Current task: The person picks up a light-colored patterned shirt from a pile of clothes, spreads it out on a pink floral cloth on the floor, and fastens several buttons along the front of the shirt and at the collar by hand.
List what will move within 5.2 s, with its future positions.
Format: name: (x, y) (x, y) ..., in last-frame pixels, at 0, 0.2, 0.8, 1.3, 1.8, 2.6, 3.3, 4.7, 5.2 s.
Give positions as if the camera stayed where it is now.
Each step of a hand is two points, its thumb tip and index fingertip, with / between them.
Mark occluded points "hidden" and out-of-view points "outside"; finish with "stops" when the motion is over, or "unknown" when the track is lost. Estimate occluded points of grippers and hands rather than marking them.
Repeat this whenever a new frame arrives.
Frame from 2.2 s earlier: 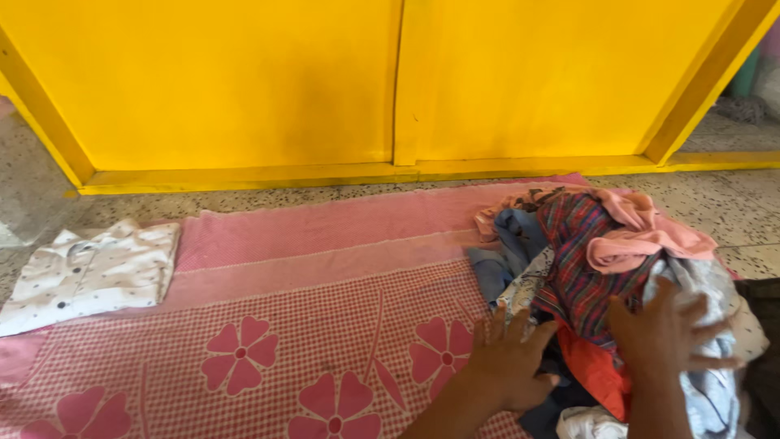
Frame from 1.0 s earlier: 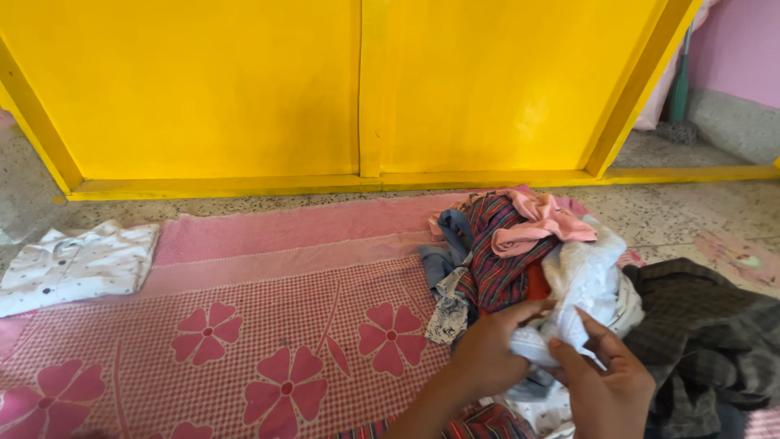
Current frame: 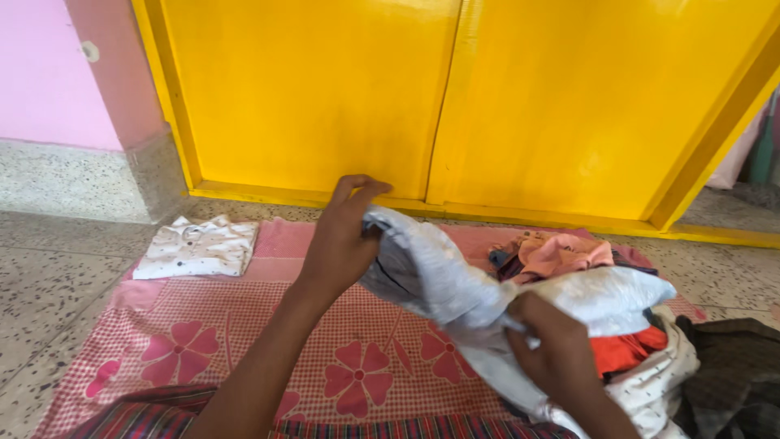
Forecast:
light blue patterned shirt: (485, 305) (426, 312) (366, 357) (395, 336) (421, 342) (374, 272) (308, 216) (348, 327) (352, 342)
left hand: (373, 228)/(385, 190) (360, 254)/(372, 233) (302, 301)/(333, 304) (275, 259)/(321, 281) (303, 304)/(302, 288) (200, 107)/(210, 97) outside (319, 289)/(317, 267) (339, 347)/(336, 324)
right hand: (508, 330)/(514, 314) (420, 377)/(419, 355) (384, 316)/(394, 283) (447, 244)/(444, 254) (538, 234)/(531, 241) (594, 142)/(582, 151) (751, 42)/(707, 55) (402, 283)/(410, 267) (457, 344)/(457, 333)

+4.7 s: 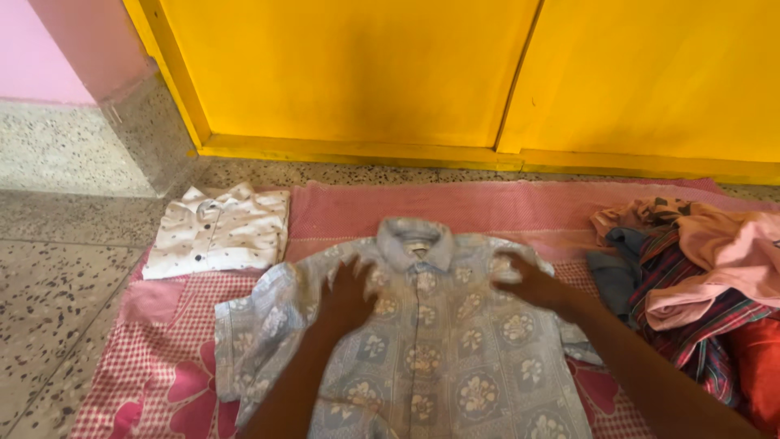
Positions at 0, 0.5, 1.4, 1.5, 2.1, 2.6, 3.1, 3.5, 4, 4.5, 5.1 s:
light blue patterned shirt: (422, 348) (426, 363) (429, 360) (429, 360) (417, 352) (410, 357) (408, 361) (409, 359) (411, 359) (411, 362) (405, 359)
left hand: (378, 293)/(370, 261) (416, 381)/(407, 345) (414, 381)/(402, 346) (414, 381)/(403, 347) (400, 380)/(401, 345) (253, 343)/(252, 333) (249, 351)/(252, 332) (208, 341)/(185, 325) (226, 355)/(215, 370) (222, 351)/(227, 313) (253, 358)/(230, 333)
right hand: (492, 285)/(496, 258) (565, 363)/(559, 342) (595, 350)/(607, 325) (559, 354)/(566, 318) (410, 386)/(417, 350) stops

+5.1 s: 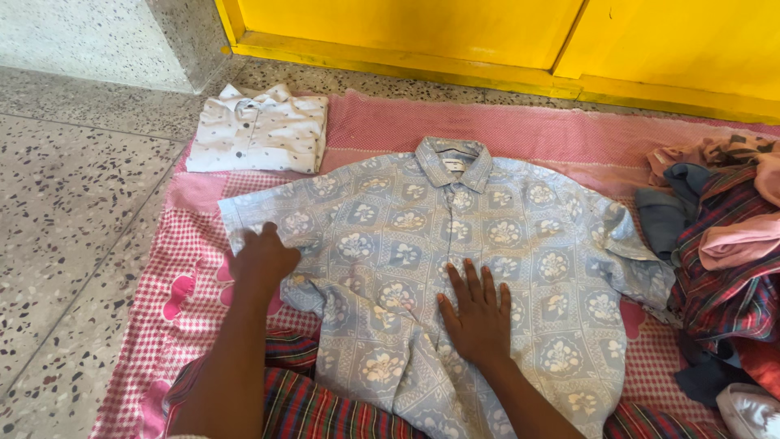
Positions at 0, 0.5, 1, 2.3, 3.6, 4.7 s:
light blue patterned shirt: (441, 271) (452, 287) (457, 285) (454, 255) (447, 252) (446, 246)
left hand: (293, 254)/(271, 229) (354, 284)/(332, 286) (362, 303)/(356, 293) (277, 198)/(254, 187) (442, 348)/(441, 295) (422, 312)/(424, 291)
right hand: (442, 299)/(453, 266) (576, 298)/(556, 298) (611, 344)/(620, 340) (688, 228)/(700, 225) (513, 330)/(502, 302) (609, 299)/(625, 284)

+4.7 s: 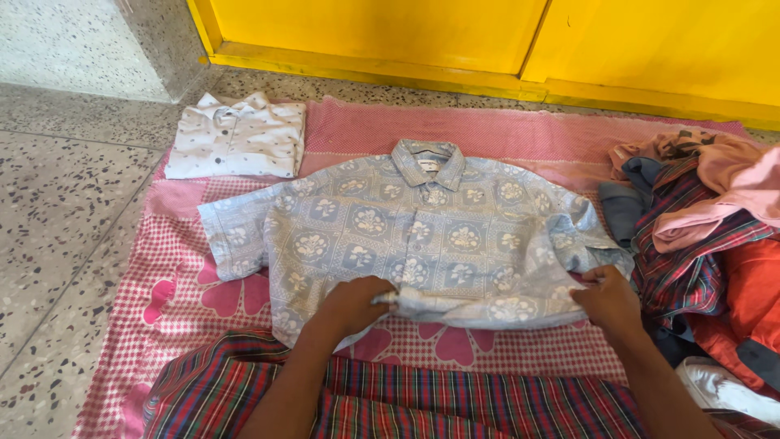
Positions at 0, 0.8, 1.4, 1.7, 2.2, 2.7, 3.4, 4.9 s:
light blue patterned shirt: (417, 246) (414, 248) (418, 247) (418, 255) (420, 281) (414, 273) (416, 273) (422, 282)
left hand: (393, 310)/(396, 290) (378, 313)/(388, 289) (378, 295)/(385, 289) (390, 326)/(398, 318) (382, 412)/(385, 408) (287, 295)/(266, 290) (263, 296)/(227, 275) (364, 367)/(367, 355)
right hand: (571, 290)/(585, 275) (461, 337)/(453, 302) (476, 307)/(469, 300) (490, 337)/(478, 314) (518, 438)/(495, 421) (547, 347)/(554, 313) (566, 356)/(566, 325) (622, 348)/(615, 323)

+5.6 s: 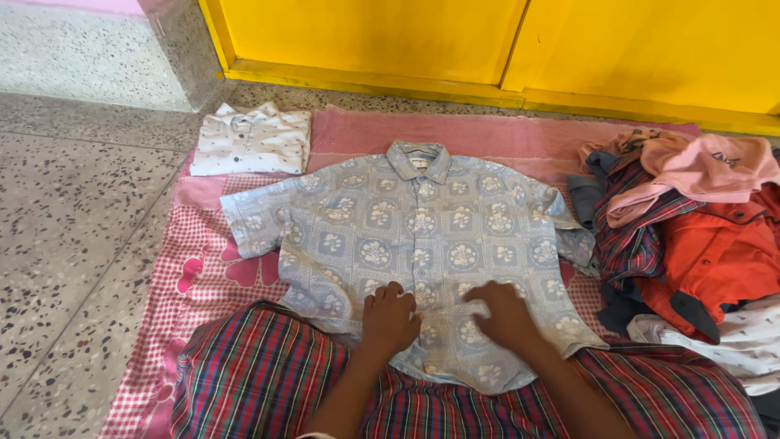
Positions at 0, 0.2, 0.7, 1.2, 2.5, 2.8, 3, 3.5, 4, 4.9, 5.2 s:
left hand: (422, 320)/(408, 316) (425, 332)/(410, 300) (422, 317)/(415, 316) (420, 309)/(416, 311) (424, 297)/(422, 297) (429, 299)/(426, 300) (427, 297)/(424, 299) (424, 293)/(423, 298) (422, 304)/(420, 309) (420, 276)/(416, 275) (419, 276)/(415, 274)
right hand: (475, 320)/(467, 298) (435, 359)/(431, 307) (438, 327)/(435, 312) (429, 316)/(429, 305) (429, 306)/(431, 311) (432, 302)/(434, 312) (431, 302)/(434, 309) (426, 306)/(437, 296) (425, 321)/(427, 300) (426, 282)/(428, 271) (423, 277)/(429, 275)

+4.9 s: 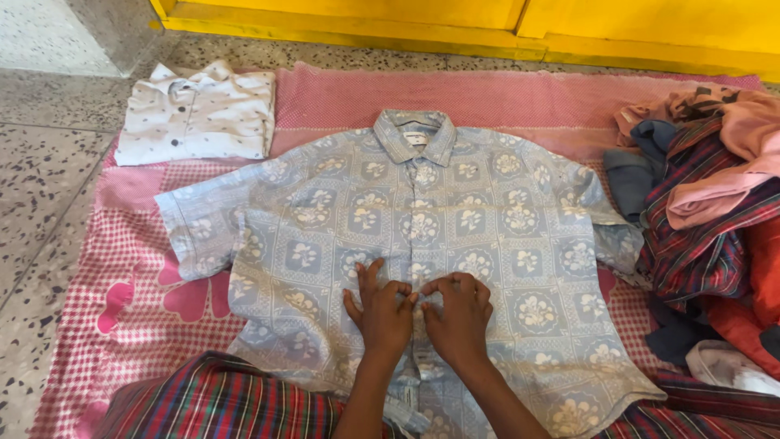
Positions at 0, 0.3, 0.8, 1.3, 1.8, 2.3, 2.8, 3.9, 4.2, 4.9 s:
light blue patterned shirt: (419, 268) (420, 269) (419, 269) (416, 269) (416, 271) (418, 267) (416, 270) (426, 300) (418, 269) (410, 247)
left hand: (416, 297)/(411, 295) (414, 297)/(410, 295) (418, 296)/(412, 295) (414, 294)/(409, 293) (415, 296)/(411, 295) (302, 283)/(308, 276) (258, 293)/(280, 266) (214, 347)/(220, 287) (211, 282)/(207, 267) (246, 284)/(192, 258)
right hand: (424, 308)/(426, 294) (420, 301)/(427, 298) (418, 301)/(426, 298) (415, 307)/(419, 292) (418, 324)/(417, 298) (541, 292)/(547, 276) (569, 285)/(569, 272) (663, 343)/(678, 247) (617, 318)/(608, 283) (575, 293)/(593, 266)

